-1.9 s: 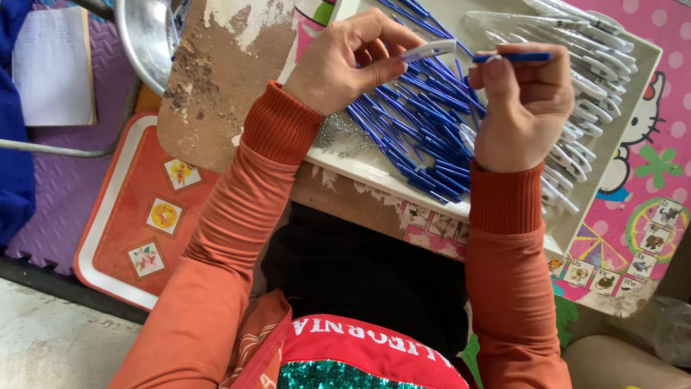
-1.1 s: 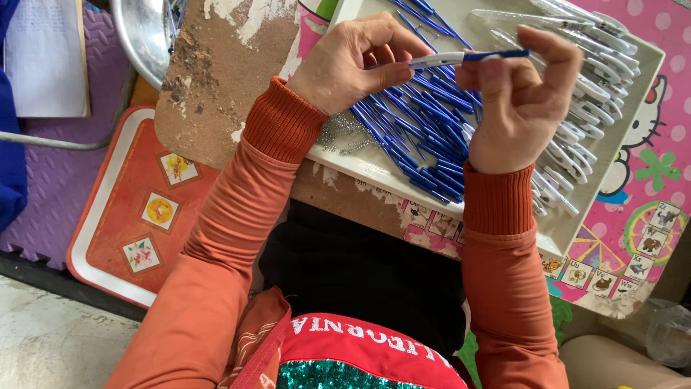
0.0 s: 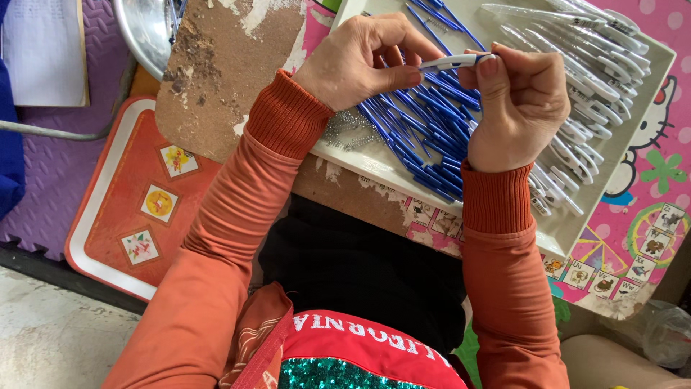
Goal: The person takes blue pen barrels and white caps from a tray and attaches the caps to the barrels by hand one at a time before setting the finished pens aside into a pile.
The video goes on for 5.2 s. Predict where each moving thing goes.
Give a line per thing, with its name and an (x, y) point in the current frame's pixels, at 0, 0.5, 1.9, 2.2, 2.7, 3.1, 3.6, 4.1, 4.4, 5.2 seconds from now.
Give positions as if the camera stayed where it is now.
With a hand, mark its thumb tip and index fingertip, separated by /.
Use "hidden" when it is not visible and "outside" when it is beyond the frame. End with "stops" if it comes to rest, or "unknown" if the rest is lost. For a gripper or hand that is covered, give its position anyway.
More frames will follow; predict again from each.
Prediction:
clear pen barrel with white clip: hidden hidden hidden hidden (542, 63) (492, 44) (437, 23) (389, 5) (389, 8) (392, 11)
left hand: (427, 78)/(441, 62) (425, 87)/(435, 68) (108, 27)/(119, 37) (164, 58)/(152, 41) (301, 49)/(345, 42) outside/(426, 21) (388, 3)/(372, 35) (392, 13)/(374, 43) (397, 14)/(376, 45) (396, 20)/(366, 41)
right hand: (490, 55)/(497, 59) (472, 63)/(483, 63) (552, 80)/(553, 74) (504, 83)/(523, 66) (549, 78)/(547, 98) (403, 103)/(407, 112) (382, 143)/(392, 139) (396, 135)/(397, 135) (393, 132)/(385, 118) (341, 149)/(337, 145)

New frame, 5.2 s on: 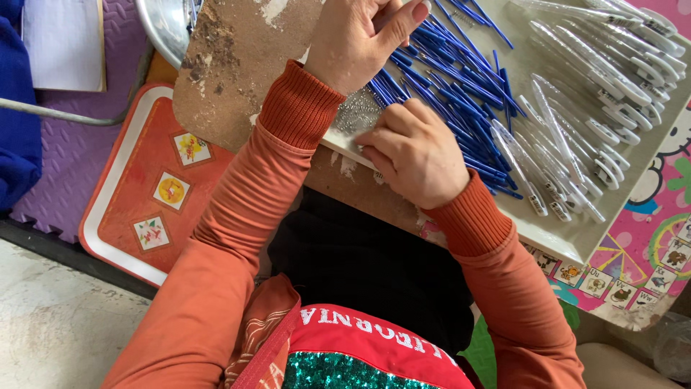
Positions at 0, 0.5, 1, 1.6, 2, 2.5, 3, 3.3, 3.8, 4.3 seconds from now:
clear pen barrel with white clip: (420, 1) (421, 3) (442, 31) (428, 61) (427, 59) (426, 62) (419, 65) (401, 45) (412, 34) (422, 29)
small metal spring: hidden hidden (456, 81) (442, 83) (487, 60) (478, 66) hidden hidden hidden hidden
left hand: (425, 11)/(391, 33) (428, 11)/(387, 39) (439, 37)/(454, 27) (440, 104)/(423, 90) (433, 94)/(422, 88) (429, 88)/(420, 84) (423, 79)/(417, 69) (403, 75)/(400, 69) (420, 52)/(403, 64) (416, 37)/(431, 26)
right hand: (359, 143)/(354, 139) (410, 129)/(402, 126) (469, 88)/(464, 81) (451, 81)/(454, 75) (501, 64)/(495, 55) (493, 66)/(484, 61) (482, 67)/(480, 47) (492, 67)/(495, 63) (468, 75)/(475, 77) (499, 63)/(496, 62)

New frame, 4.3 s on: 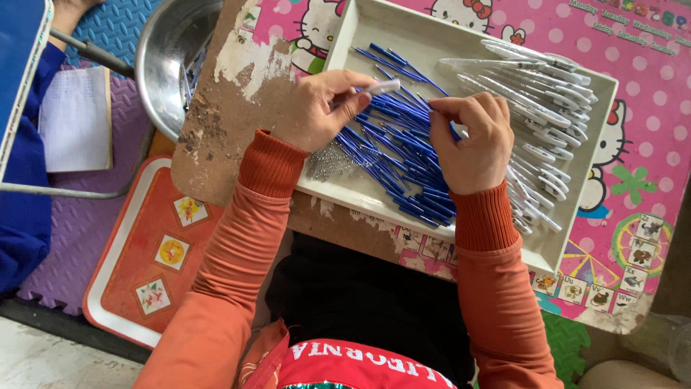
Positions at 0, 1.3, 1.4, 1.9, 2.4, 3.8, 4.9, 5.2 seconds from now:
clear pen barrel with white clip: (370, 91) (381, 107) (374, 90) (376, 92) (380, 109) (384, 107) (395, 104) (405, 99)
short blue pen plunger: hidden hidden hidden hidden (442, 104) (425, 104) hidden hidden
left hand: (366, 97)/(377, 87) (377, 113)/(389, 101) (367, 100)/(378, 88) (373, 97)/(380, 87) (383, 113)/(392, 102) (386, 110)/(394, 99) (387, 112)/(397, 92) (382, 108)/(393, 94)
right hand: (438, 108)/(434, 108) (453, 103)/(463, 69) (462, 111)/(456, 93) (411, 136)/(413, 135) (439, 108)/(453, 92) (444, 104)/(430, 87) (435, 102)/(425, 88) (460, 92)/(454, 90)

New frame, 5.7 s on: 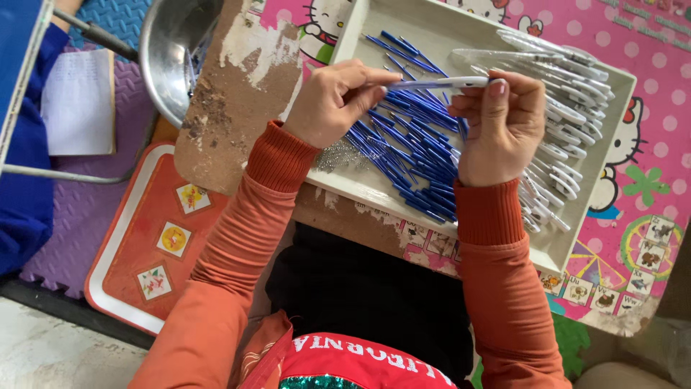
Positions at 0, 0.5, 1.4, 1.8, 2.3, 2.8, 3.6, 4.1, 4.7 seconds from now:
clear pen barrel with white clip: (434, 83) (216, 86) hidden hidden hidden hidden hidden hidden hidden
clear pen barrel with white clip: hidden hidden hidden hidden (431, 77) (389, 20) (405, 44) (401, 41) (366, 127)
thin blue ink refill: hidden hidden hidden hidden hidden hidden hidden (409, 88) (437, 52)
left hand: (382, 92)/(397, 76) (211, 82)/(200, 77) (274, 41)/(282, 28) (419, 73)/(434, 70) (434, 85)/(437, 111) (389, 48)/(399, 9) (395, 51)/(405, 50) (391, 47)/(402, 54) (363, 146)/(359, 139)
right hand: (497, 82)/(495, 81) (484, 88)/(492, 81) (497, 116)/(500, 119) (483, 120)/(498, 126) (417, 128)/(418, 125) (451, 102)/(453, 100) (430, 112)/(435, 105) (433, 114)/(437, 116) (464, 95)/(457, 81)

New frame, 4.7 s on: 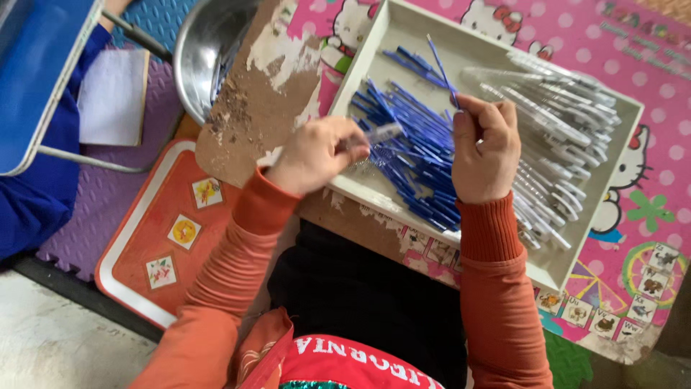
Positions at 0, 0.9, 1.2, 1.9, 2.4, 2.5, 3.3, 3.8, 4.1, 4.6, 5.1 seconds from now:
clear pen barrel with white clip: (371, 136) (380, 120) (381, 123) (383, 134) (385, 140) (386, 142) (383, 127) (375, 116) (382, 125) stops
thin blue ink refill: (443, 71) (427, 146) (427, 149) (476, 137) (477, 142) (481, 142) (438, 127) (439, 110) (441, 116) hidden hidden
left hand: (368, 153)/(365, 147) (386, 138)/(383, 134) (388, 141)/(382, 137) (393, 142)/(394, 140) (392, 148)/(394, 143) (390, 150)/(392, 143) (382, 139)/(383, 132) (370, 129)/(376, 120) (379, 138)/(382, 130) (387, 144)/(391, 136) (384, 139)/(386, 132)
right hand: (466, 112)/(459, 99) (396, 141)/(397, 134) (392, 143)/(392, 137) (441, 120)/(440, 120) (435, 130)/(439, 135) (435, 129)/(436, 135) (436, 129)/(427, 100) (463, 124)/(462, 114) (478, 126)/(474, 113) (427, 125)/(420, 93) (404, 172)/(408, 163)

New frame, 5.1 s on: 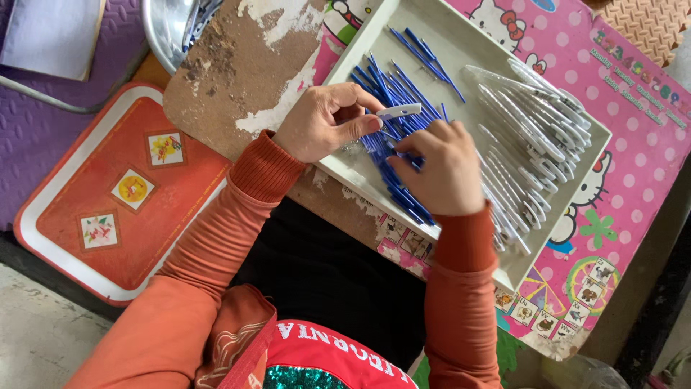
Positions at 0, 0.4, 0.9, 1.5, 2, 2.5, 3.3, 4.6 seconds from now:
short blue pen plunger: hidden (439, 124) (453, 113) (435, 113) (442, 111) (452, 107) hidden hidden
left hand: (384, 123)/(387, 116) (383, 128)/(385, 121) (382, 132)/(387, 125) (383, 131)/(386, 121) (382, 131)/(389, 119) (378, 121)/(393, 111) (375, 126)/(394, 114) (311, 67)/(328, 58)
right hand: (392, 161)/(398, 153) (442, 120)/(450, 112) (468, 114)/(482, 103) (445, 116)/(453, 111) (443, 111)/(448, 107) (459, 110)/(455, 103) (456, 109)/(452, 103) (479, 147)/(485, 149)

